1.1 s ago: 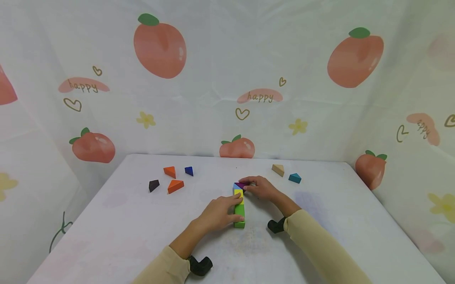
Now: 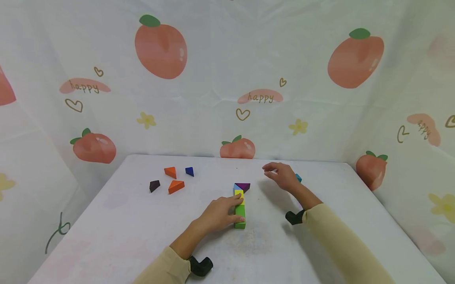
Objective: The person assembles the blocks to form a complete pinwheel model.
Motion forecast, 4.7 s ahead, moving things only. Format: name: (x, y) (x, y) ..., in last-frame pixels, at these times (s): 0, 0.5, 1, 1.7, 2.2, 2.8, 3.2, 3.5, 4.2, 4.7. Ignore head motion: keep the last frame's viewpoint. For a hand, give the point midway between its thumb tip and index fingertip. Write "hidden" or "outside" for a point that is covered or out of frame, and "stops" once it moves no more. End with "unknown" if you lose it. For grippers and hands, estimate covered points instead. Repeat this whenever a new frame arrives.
teal triangular block: (299, 178) (299, 178) (299, 178) (295, 177) (294, 178) (293, 175) (290, 172) (285, 169) (273, 166) (261, 167)
right hand: (263, 172) (277, 173) (286, 175) (292, 177) (293, 177) (292, 175) (288, 172) (284, 169) (270, 166) (259, 166)

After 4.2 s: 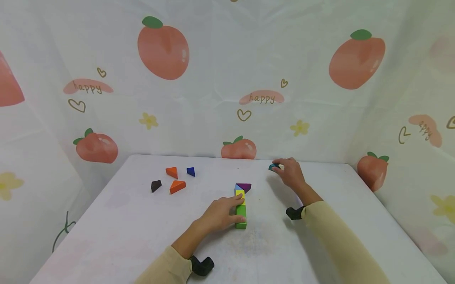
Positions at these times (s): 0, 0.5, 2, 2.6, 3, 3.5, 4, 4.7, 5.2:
teal triangular block: (274, 166) (262, 167) (249, 177) (250, 177) (249, 177) (245, 179) (243, 179) stops
right hand: (271, 166) (260, 167) (246, 176) (249, 175) (247, 176) (243, 174) (241, 176) (238, 179) (238, 179)

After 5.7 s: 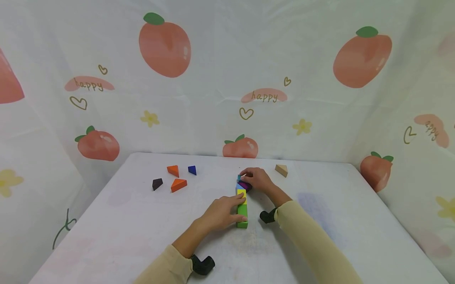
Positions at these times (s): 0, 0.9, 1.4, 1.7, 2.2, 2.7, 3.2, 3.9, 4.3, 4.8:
right hand: (239, 178) (241, 176) (240, 176) (240, 176) (239, 177) (240, 178) (240, 178) (240, 178) (242, 177) (251, 170)

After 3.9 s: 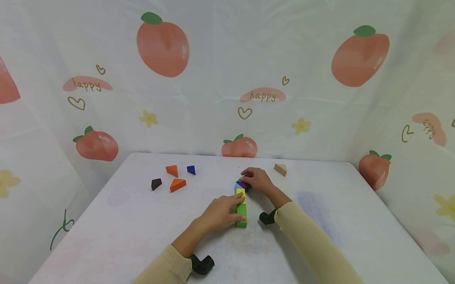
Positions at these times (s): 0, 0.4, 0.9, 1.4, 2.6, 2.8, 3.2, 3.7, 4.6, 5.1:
natural wood triangular block: (281, 169) (281, 169) (281, 169) hidden (280, 169) (280, 168) (280, 169) (279, 169) (263, 163) (251, 164)
right hand: (239, 178) (241, 176) (250, 169) (267, 165) (279, 170) (280, 170) (280, 170) (279, 171) (262, 165) (249, 166)

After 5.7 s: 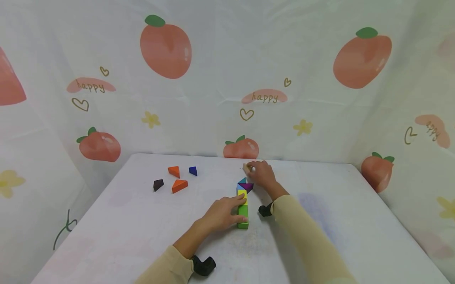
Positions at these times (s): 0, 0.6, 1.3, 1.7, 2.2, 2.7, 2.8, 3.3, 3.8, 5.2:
natural wood triangular block: (247, 169) (246, 169) (243, 172) (242, 175) stops
right hand: (245, 170) (245, 169) (243, 172) (241, 174) (239, 176) (239, 177) (239, 177) (239, 177) (239, 177) (242, 175)

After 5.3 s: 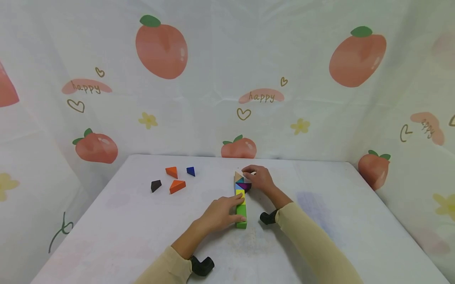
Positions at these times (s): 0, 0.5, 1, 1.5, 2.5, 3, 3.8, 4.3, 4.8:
left hand: (244, 211) (244, 211) (244, 209) (237, 203) (210, 179) (199, 173) (193, 172) (192, 173) (189, 176)
right hand: (241, 174) (247, 177) (248, 187) (244, 198) (238, 206) stops

